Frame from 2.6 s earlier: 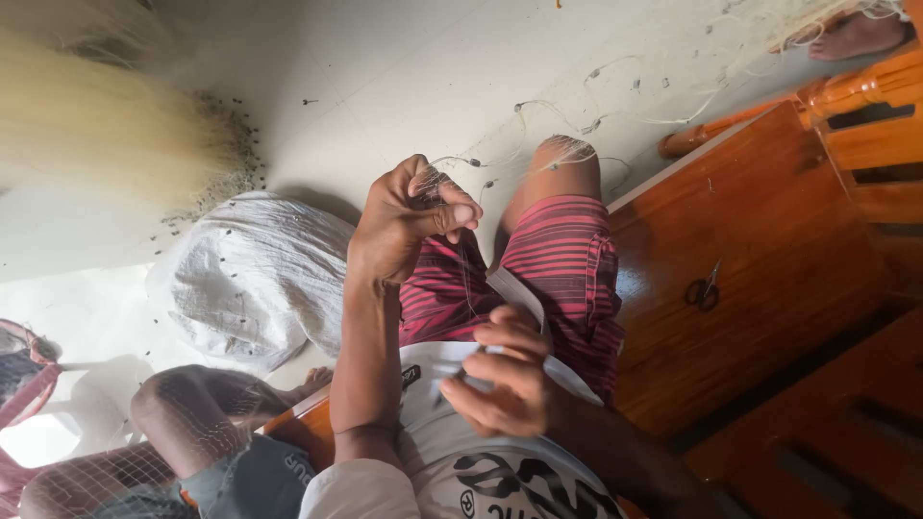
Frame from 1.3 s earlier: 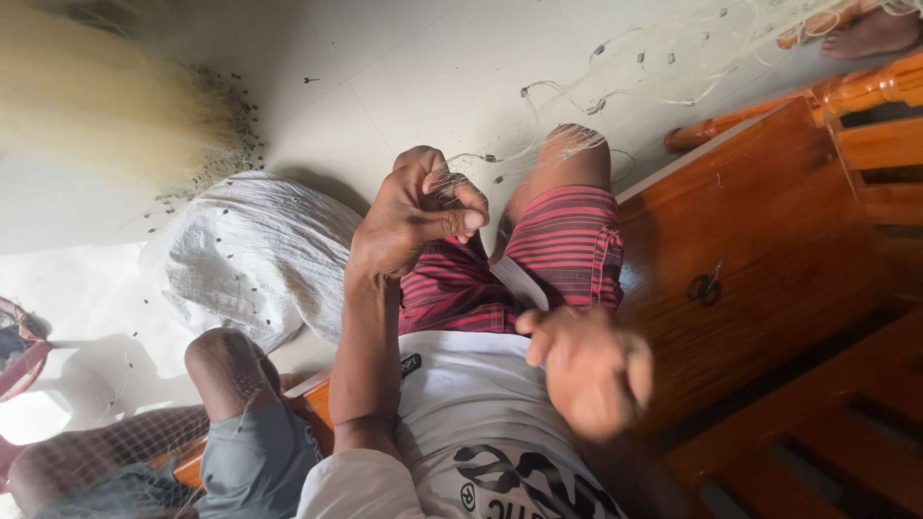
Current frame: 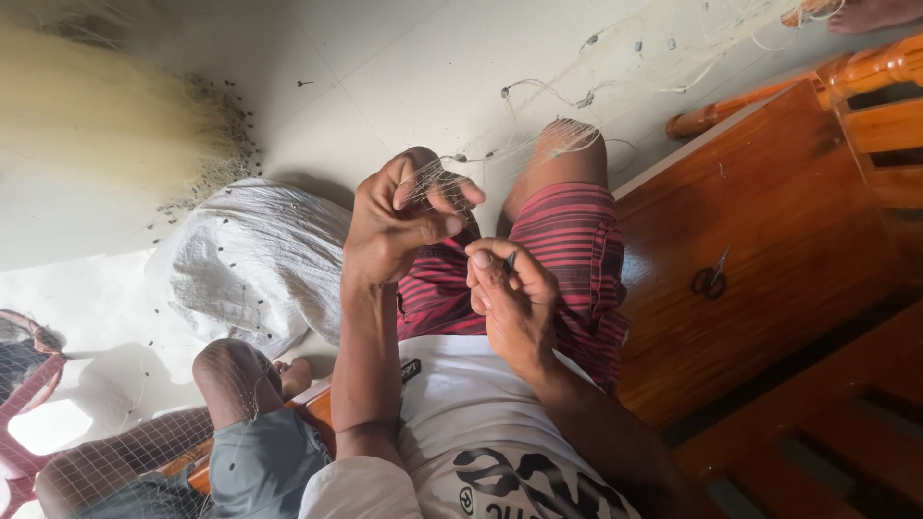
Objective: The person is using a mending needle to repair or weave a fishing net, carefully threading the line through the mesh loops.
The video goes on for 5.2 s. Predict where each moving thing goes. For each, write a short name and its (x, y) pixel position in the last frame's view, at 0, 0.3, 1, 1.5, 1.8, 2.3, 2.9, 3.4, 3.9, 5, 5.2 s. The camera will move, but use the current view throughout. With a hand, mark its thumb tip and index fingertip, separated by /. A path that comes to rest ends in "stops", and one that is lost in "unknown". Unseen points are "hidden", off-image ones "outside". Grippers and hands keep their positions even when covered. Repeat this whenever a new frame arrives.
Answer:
pale fishing net with small weights: (635, 69) (633, 76) (623, 100) (625, 106) (627, 117) (629, 111) (629, 121) (645, 145) (636, 92) (612, 102) (623, 91)
left hand: (467, 223)/(400, 210) (453, 227)/(395, 210) (449, 222)/(401, 227) (447, 253)/(399, 247) (460, 261)/(407, 247) (470, 242)/(406, 222) (472, 249)/(412, 223) (479, 251)/(428, 234) (474, 242)/(402, 232) (446, 229)/(389, 236) (443, 231)/(390, 226)
right hand: (477, 255)/(468, 247) (477, 255)/(468, 247) (471, 269)/(454, 261) (462, 282)/(444, 274) (454, 279)/(438, 272) (457, 283)/(442, 276) (460, 283)/(445, 280) (465, 296)/(452, 303) (498, 294)/(482, 298) (510, 281)/(495, 285) (469, 289)/(456, 293)

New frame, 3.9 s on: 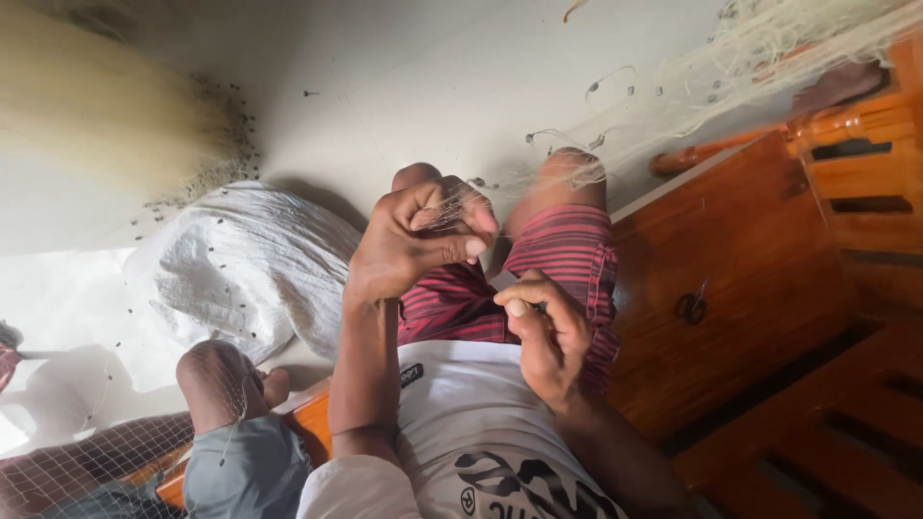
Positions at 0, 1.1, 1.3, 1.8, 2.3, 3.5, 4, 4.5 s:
pale fishing net with small weights: (656, 115) (636, 123) (644, 113) (657, 126) (695, 131) (658, 114) (665, 174) (648, 178)
left hand: (491, 248)/(422, 234) (467, 234)/(412, 237) (466, 235)/(414, 228) (493, 230)/(438, 201) (516, 227)/(532, 222) (504, 231)/(473, 210) (493, 273)/(478, 243) (486, 273)/(471, 247)
right hand: (512, 300)/(495, 303) (524, 288)/(507, 291) (482, 294)/(468, 297) (478, 292)/(462, 298) (519, 286)/(501, 291) (518, 282)/(501, 284) (481, 288)/(474, 296) (479, 292)/(469, 305)

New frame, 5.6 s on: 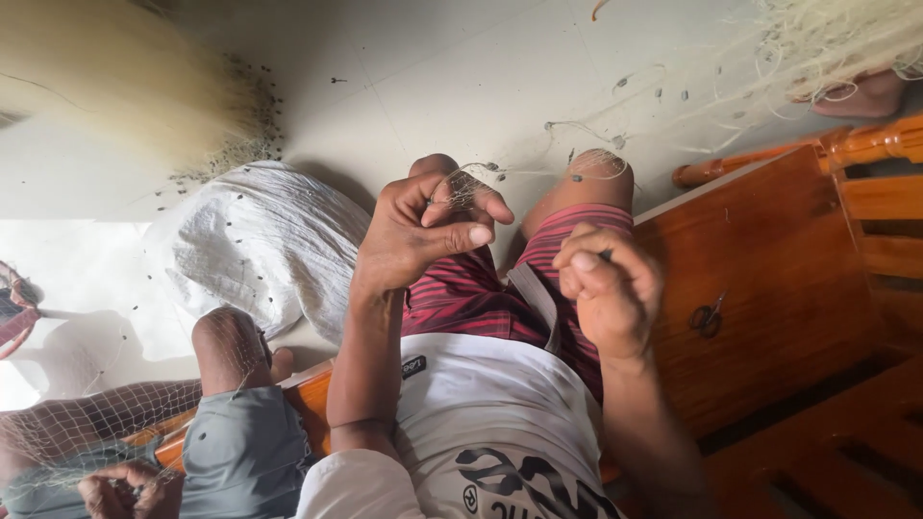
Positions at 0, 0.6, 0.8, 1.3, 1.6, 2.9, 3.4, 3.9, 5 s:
pale fishing net with small weights: (663, 108) (667, 102) (671, 101) (681, 108) (690, 106) (690, 94) (682, 89) (680, 92) (678, 110)
small dark mending needle: hidden hidden hidden hidden hidden (514, 237) (512, 238) (528, 231) (545, 248)
left hand: (488, 230)/(425, 225) (490, 243)/(435, 221) (500, 250)/(445, 231) (517, 261)/(454, 229) (507, 245)/(443, 222) (485, 247)/(431, 213) (474, 235)/(427, 204) (485, 245)/(427, 214) (478, 251)/(425, 221)
right hand: (576, 259)/(557, 262) (508, 281)/(492, 283) (515, 280)/(494, 277) (521, 245)/(511, 242) (523, 236)/(516, 238) (520, 221)/(497, 220) (513, 240)/(504, 226) (498, 226)/(501, 227) (494, 240)/(506, 238)

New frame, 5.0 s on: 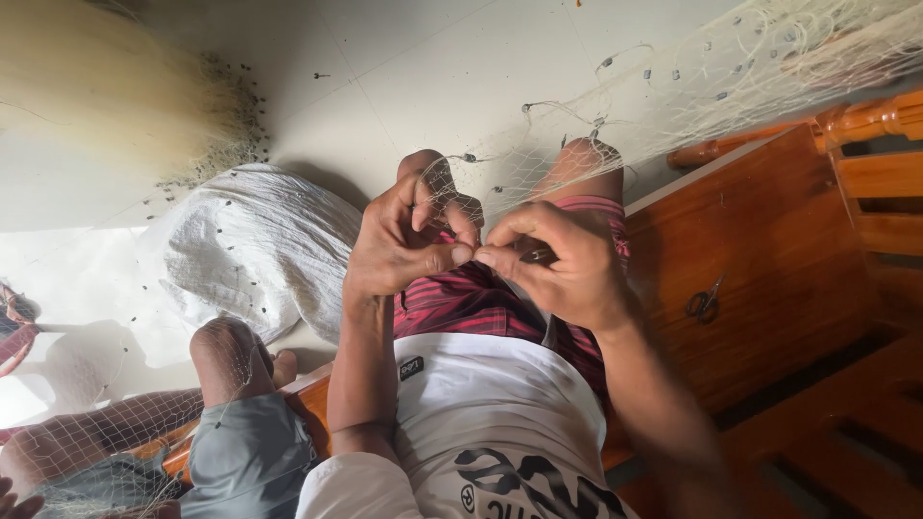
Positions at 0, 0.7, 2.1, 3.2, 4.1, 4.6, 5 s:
pale fishing net with small weights: (663, 112) (654, 103) (660, 118) (647, 137) (646, 128) (640, 132) (638, 136)
small dark mending needle: (534, 255) hidden (487, 242) (505, 258) (491, 254) stops
left hand: (468, 258)/(413, 229) (464, 250)/(412, 222) (482, 251)/(449, 221) (484, 254)/(448, 225) (463, 252)/(427, 222) stops
right hand: (483, 248)/(494, 246) (514, 265)/(502, 248) (468, 247)/(483, 233) (503, 268)/(507, 246) (506, 283)/(489, 285) (499, 253)/(487, 245) (503, 253)/(494, 244)

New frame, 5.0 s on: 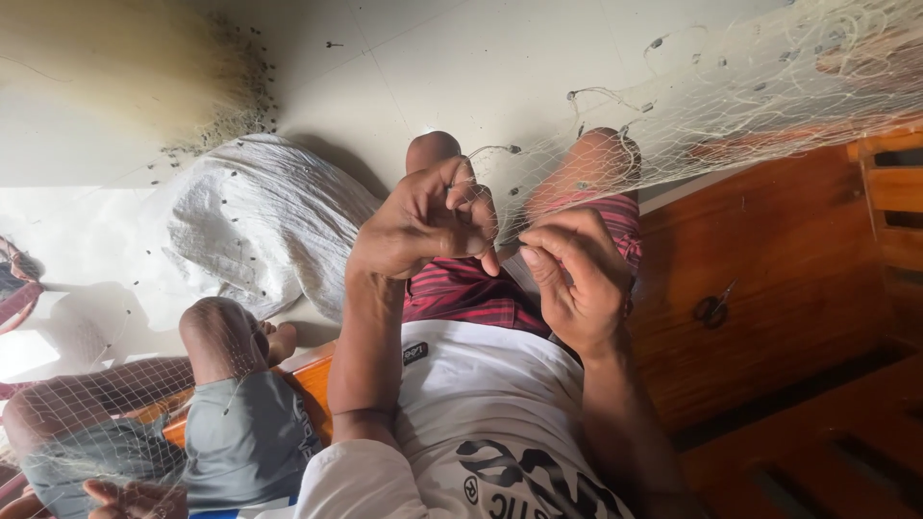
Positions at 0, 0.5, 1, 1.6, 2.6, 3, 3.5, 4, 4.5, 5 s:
pale fishing net with small weights: (685, 127) (682, 128) (679, 128) (687, 118) (687, 122) (685, 116) (681, 107) (680, 107) (681, 93) (684, 83)
small dark mending needle: (515, 242) (511, 249) (542, 320) (591, 433) (563, 220) (567, 222) (562, 217) (559, 214) (553, 224) (642, 264)
left hand: (486, 245)/(449, 210) (489, 240)/(456, 206) (494, 238)/(468, 203) (485, 234)/(456, 197) (499, 244)/(469, 218) (491, 233)/(457, 209) (486, 218)/(449, 197) (481, 219)/(447, 192) (489, 216)/(443, 188) (482, 215)/(430, 190)
right hand: (528, 244)/(519, 233) (517, 249)/(522, 241) (478, 254)/(487, 229) (576, 443)/(606, 434) (530, 224)/(536, 232) (535, 225)/(538, 232) (530, 222)/(531, 226) (528, 220)/(529, 224) (522, 235)/(519, 226) (614, 273)/(601, 262)

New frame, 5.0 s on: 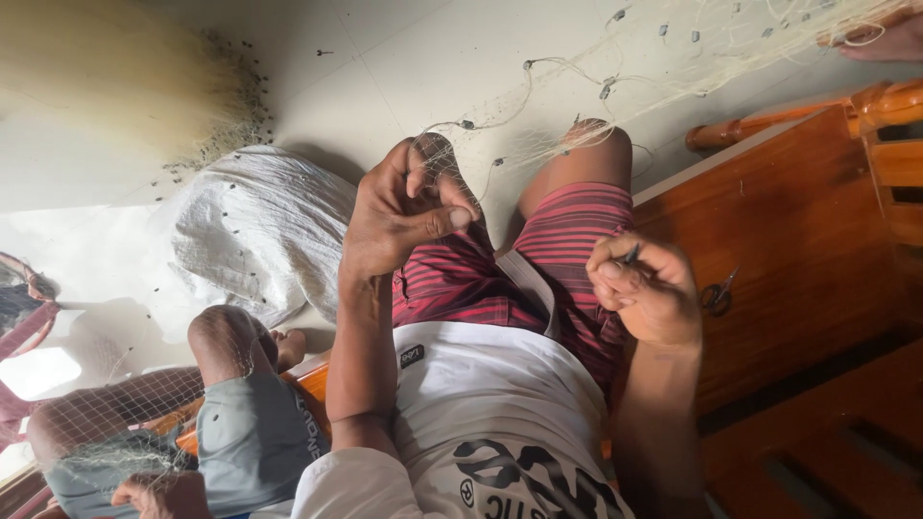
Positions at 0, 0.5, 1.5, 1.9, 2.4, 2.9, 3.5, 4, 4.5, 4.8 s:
pale fishing net with small weights: (656, 72) (670, 95) (658, 114) (655, 106) (652, 103) (657, 104) (658, 96) (687, 67) stops
small dark mending needle: (629, 257) (642, 240) (537, 214) (538, 214) (540, 222) (535, 226) (526, 214) (531, 204) (558, 222) (565, 209)
left hand: (464, 216)/(411, 194) (466, 232)/(425, 205) (476, 234)/(440, 215) (477, 234)/(434, 211) (476, 233)/(426, 206) (478, 238)/(431, 208) (472, 220)/(415, 200) (473, 198)/(427, 168) (486, 205)/(448, 176) (491, 219)/(453, 182)
right hand: (602, 268)/(588, 257) (617, 247)/(607, 245) (496, 228)/(504, 232) (501, 226)/(506, 225) (499, 242)/(497, 215) (494, 233)/(499, 221) (487, 223)/(492, 223) (491, 216)/(494, 209) (503, 223)/(515, 204) (519, 212)/(522, 203)

